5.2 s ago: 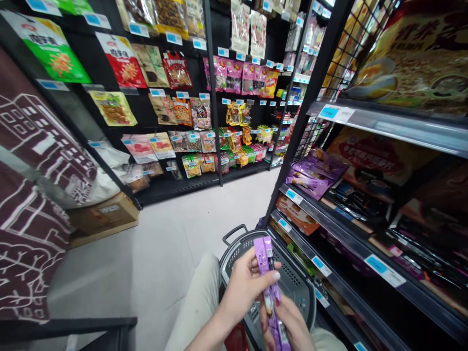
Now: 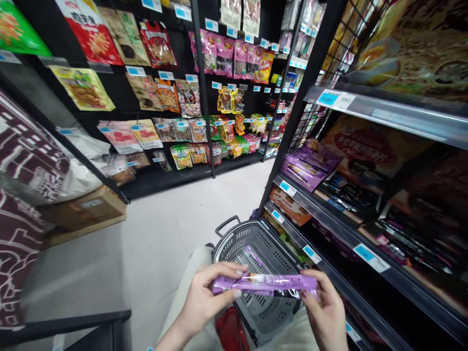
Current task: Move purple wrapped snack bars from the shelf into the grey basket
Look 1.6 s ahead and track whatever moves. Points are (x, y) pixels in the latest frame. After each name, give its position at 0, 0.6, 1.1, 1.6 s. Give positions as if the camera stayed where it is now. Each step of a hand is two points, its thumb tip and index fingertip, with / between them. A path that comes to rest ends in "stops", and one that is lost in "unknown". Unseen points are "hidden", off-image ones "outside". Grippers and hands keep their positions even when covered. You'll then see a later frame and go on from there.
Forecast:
purple wrapped snack bar: (265, 285) (268, 283) (264, 319) (258, 296)
left hand: (241, 290)/(241, 280) (245, 284)/(245, 276) (265, 339)/(254, 333) (268, 310)/(265, 304)
right hand: (302, 288)/(302, 275) (300, 279)/(302, 265) (269, 282)/(271, 278) (264, 291)/(266, 276)

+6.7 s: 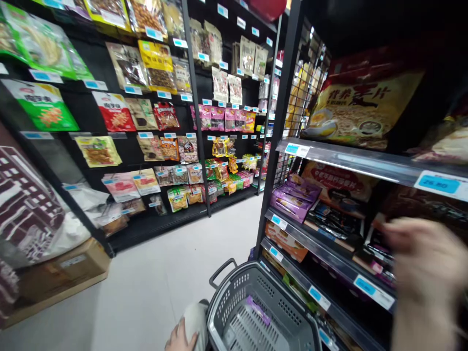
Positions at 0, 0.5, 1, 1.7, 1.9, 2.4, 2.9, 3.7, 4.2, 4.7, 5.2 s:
purple wrapped snack bar: hidden hidden (276, 239) (242, 349) (244, 348) (235, 350) (234, 339) outside outside outside outside

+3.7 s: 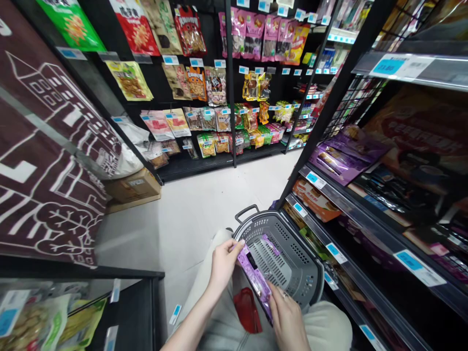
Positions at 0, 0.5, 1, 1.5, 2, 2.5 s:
purple wrapped snack bar: (255, 277) (264, 297) (271, 325) (278, 321) (270, 298) (264, 278)
left hand: (246, 241)/(242, 253) (245, 287)/(238, 287) (272, 342)/(271, 324) (279, 326)/(277, 316) (271, 272)/(268, 269) (248, 251)/(248, 260)
right hand: (273, 297)/(264, 282) (291, 303)/(285, 289) (277, 296)/(271, 294) (280, 280)/(275, 274) (268, 304)/(264, 302) (278, 301)/(272, 304)

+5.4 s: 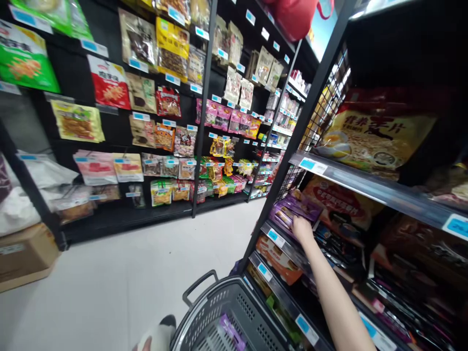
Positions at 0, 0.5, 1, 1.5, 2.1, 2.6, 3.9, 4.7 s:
purple wrapped snack bar: hidden hidden (302, 271) outside outside outside outside outside
right hand: (292, 225)/(295, 222) (299, 219)/(298, 218) (329, 283)/(322, 278) outside outside outside outside outside

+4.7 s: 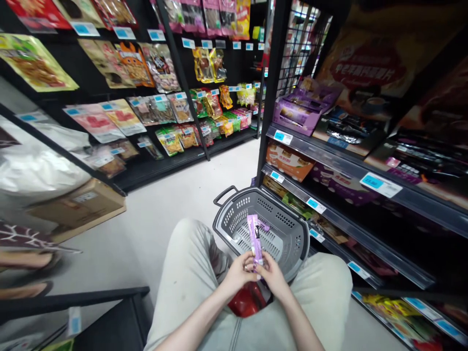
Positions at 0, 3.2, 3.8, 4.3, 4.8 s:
purple wrapped snack bar: hidden (300, 93) (255, 243) (256, 242) (260, 245)
left hand: (262, 280)/(260, 259) (255, 251)/(255, 249) (243, 241)/(242, 237) (242, 246)/(239, 242) (245, 244)/(245, 237)
right hand: (253, 266)/(254, 257) (319, 89)/(322, 92) (269, 247)/(269, 245) (275, 245)/(274, 237) (276, 241)/(279, 237)

